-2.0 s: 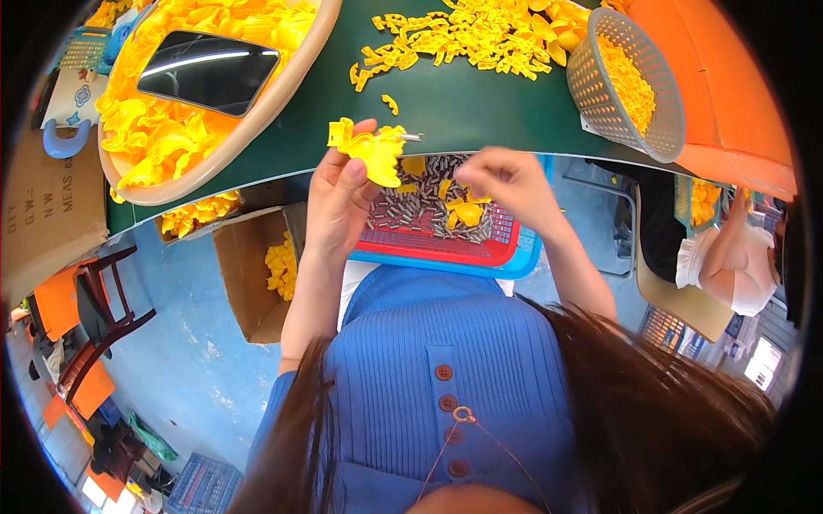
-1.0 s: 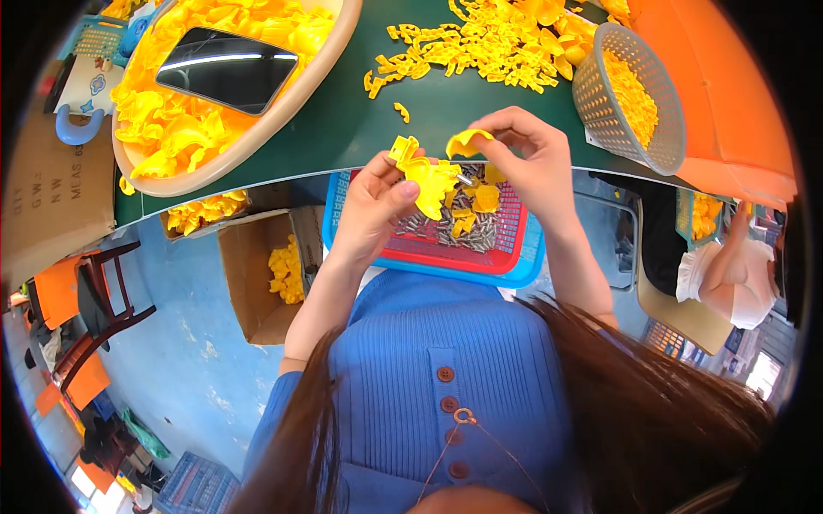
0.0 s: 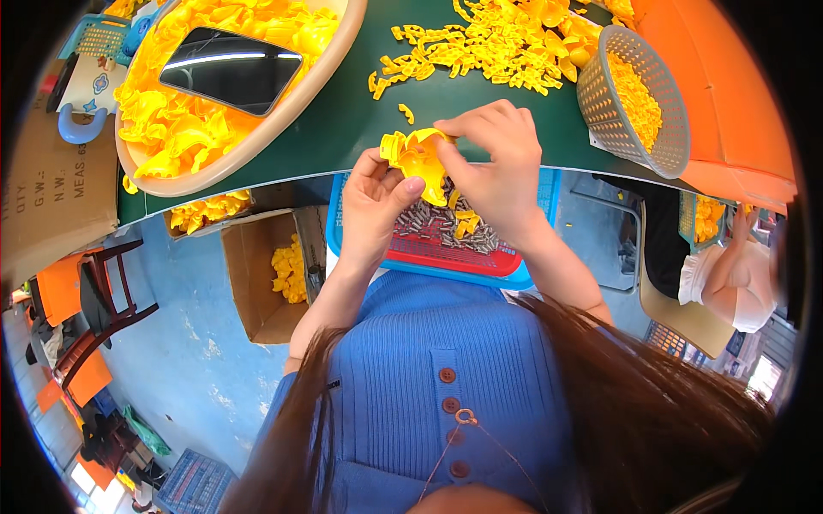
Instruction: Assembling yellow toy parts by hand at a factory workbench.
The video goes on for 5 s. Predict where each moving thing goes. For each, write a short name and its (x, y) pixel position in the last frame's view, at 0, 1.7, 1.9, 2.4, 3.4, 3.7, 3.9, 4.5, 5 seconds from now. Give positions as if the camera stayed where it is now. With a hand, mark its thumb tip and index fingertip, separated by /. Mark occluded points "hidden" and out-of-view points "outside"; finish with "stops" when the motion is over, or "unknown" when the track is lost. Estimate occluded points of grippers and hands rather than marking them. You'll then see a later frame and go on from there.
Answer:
yellow toy shell half with metal pin: (419, 163) (419, 161) (419, 161) (414, 160) (412, 160) (419, 147) (414, 141) (411, 135) (341, 142)
left hand: (420, 180)/(405, 150) (421, 176)/(407, 147) (421, 176)/(407, 148) (418, 174)/(404, 148) (408, 168)/(401, 142) (436, 195)/(393, 117) (422, 184)/(384, 115) (425, 210)/(378, 112) (378, 172)/(309, 122)
right hand: (446, 141)/(446, 133) (453, 141)/(455, 134) (447, 140)/(446, 133) (436, 143)/(434, 137) (437, 145)/(442, 140) (441, 136)/(446, 131) (438, 140)/(434, 118) (433, 137)/(435, 121) (361, 139)/(366, 123)

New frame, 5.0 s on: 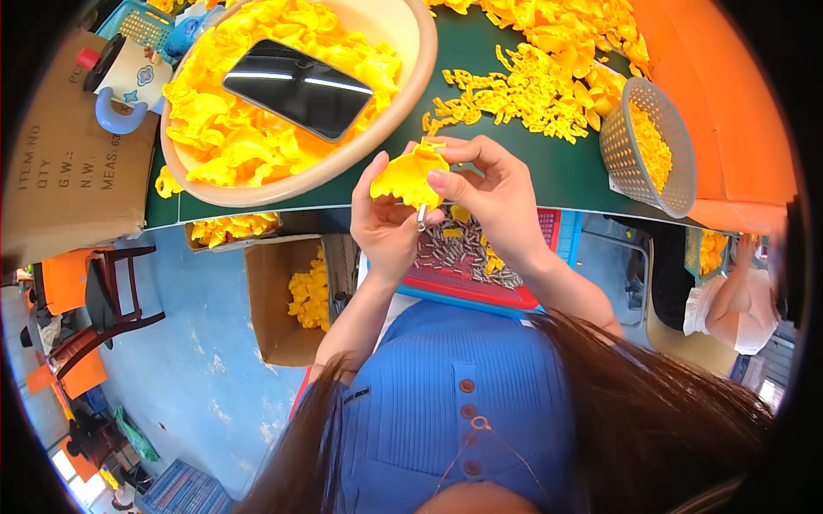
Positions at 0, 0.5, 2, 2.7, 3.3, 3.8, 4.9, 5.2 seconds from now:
yellow toy shell half with metal pin: (410, 177) (386, 204) (470, 189) (475, 196) (474, 195) (475, 194) (470, 185) (471, 202)
yellow toy cover half: hidden hidden (520, 170) (493, 186) (491, 185) (492, 186) (479, 176) (477, 192)
left hand: (436, 208)/(378, 154) (406, 232)/(351, 175) (479, 222)/(450, 155) (490, 230)/(462, 158) (490, 227)/(461, 157) (489, 226)/(462, 156) (473, 195)/(450, 168) (458, 203)/(457, 181)
right hand: (435, 178)/(436, 162) (388, 72)/(377, 52) (533, 194)/(529, 155) (504, 223)/(496, 169) (502, 220)/(492, 173) (503, 221)/(491, 173) (473, 211)/(486, 152) (477, 229)/(481, 174)

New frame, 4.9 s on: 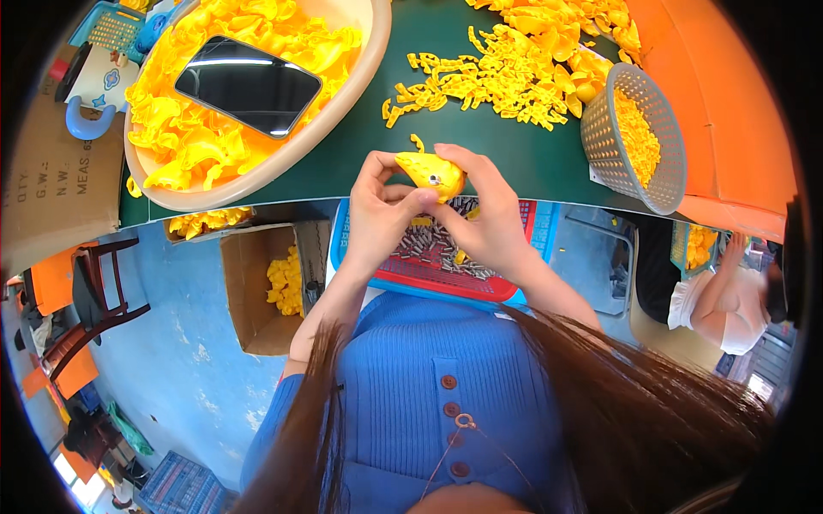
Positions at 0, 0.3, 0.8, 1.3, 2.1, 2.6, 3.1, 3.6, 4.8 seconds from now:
yellow toy shell half with metal pin: (428, 179) (427, 198) (442, 194) (429, 205) hidden hidden hidden hidden hidden
yellow toy cover half: (438, 168) (434, 186) (443, 182) (431, 192) hidden hidden hidden hidden hidden
yellow toy shell half: hidden hidden hidden hidden hidden hidden (457, 183) (415, 201) (411, 196)
left hand: (431, 189)/(409, 160) (413, 199)/(414, 174) (441, 219)/(433, 164) (422, 224)/(412, 175) (287, 290)/(267, 285) (295, 272)/(294, 278) (420, 212)/(443, 141) (413, 237)/(411, 160) (415, 237)/(402, 158)
right hand: (432, 206)/(445, 143) (433, 227)/(437, 168) (437, 221)/(445, 166) (446, 228)/(450, 185) outside/(436, 1) outside (491, 181)/(491, 191) (471, 116)/(478, 113) (461, 107)/(469, 104)

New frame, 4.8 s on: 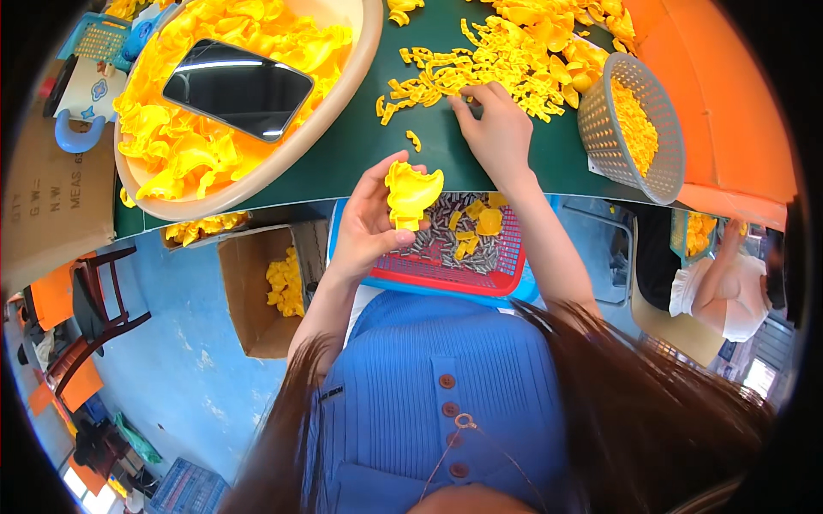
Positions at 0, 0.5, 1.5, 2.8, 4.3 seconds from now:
yellow toy shell half: (411, 194) (408, 194) (412, 193) (395, 186) (427, 214)
small yellow plastic clip: (459, 94) (477, 123) (420, 166) hidden hidden
left hand: (417, 236)/(401, 155) (415, 244)/(396, 152) (425, 237)/(400, 153) (389, 226)/(376, 152) (387, 226)/(419, 178)
right hand: (459, 101)/(467, 97) (478, 138)/(483, 130) (439, 172)/(435, 162) (423, 257)/(410, 251) (459, 178)/(462, 163)

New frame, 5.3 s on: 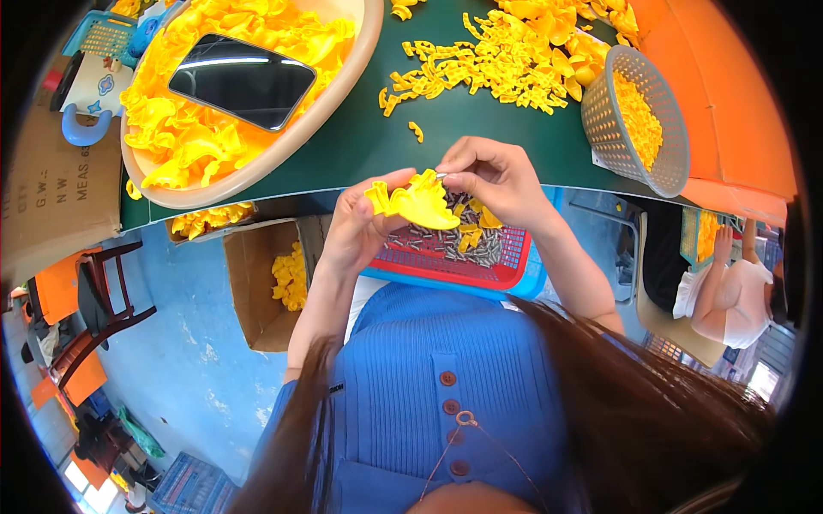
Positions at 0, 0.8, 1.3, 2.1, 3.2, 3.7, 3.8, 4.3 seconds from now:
yellow toy shell half: (418, 202) (359, 179) (383, 190) (435, 186) (424, 179) stops
small metal pin: (442, 176) (398, 161) (425, 184) hidden hidden hidden hidden hidden
left hand: (361, 197)/(408, 171) (358, 194)/(364, 150) (373, 205)/(378, 164) (429, 207)/(425, 168) (423, 194)/(416, 162) (422, 192)/(417, 161) (422, 190)/(417, 161) (428, 198)/(419, 168)
right hand: (449, 180)/(445, 178) (440, 219)/(431, 209) (444, 191)/(433, 176) (458, 154)/(456, 147) (441, 158)/(438, 151) (440, 157)/(435, 153) (439, 157)/(436, 153) (439, 163)/(441, 162)

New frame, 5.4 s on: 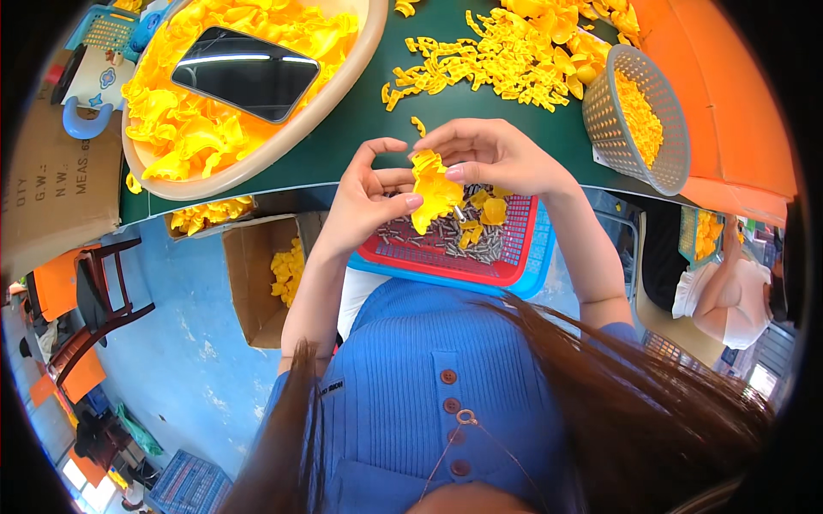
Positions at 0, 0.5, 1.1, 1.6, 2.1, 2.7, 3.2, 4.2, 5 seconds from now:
yellow toy shell half: (433, 193) (410, 157) (381, 176) (356, 195) (387, 181) (447, 170) (448, 176) (449, 181) (449, 190)
small metal pin: (458, 212) (423, 198) (387, 214) (353, 234) (373, 213) (437, 198) (448, 203) (446, 203) (464, 179)
yellow toy cover half: hidden hidden hidden hidden (487, 102) (517, 136) (503, 145) (463, 172) (456, 178)
left hand: (416, 199)/(405, 149) (445, 203)/(360, 118) (417, 217)/(354, 148) (385, 242)/(332, 162) (401, 231)/(368, 146) (468, 211)/(428, 138) (469, 215)/(435, 142) (467, 210)/(446, 145) (445, 199)/(441, 164)
right hand: (449, 177)/(424, 149) (442, 138)/(424, 119) (417, 155)/(408, 129) (331, 14)/(325, 13) (512, 108)/(506, 98) (513, 158)/(524, 123) unknown

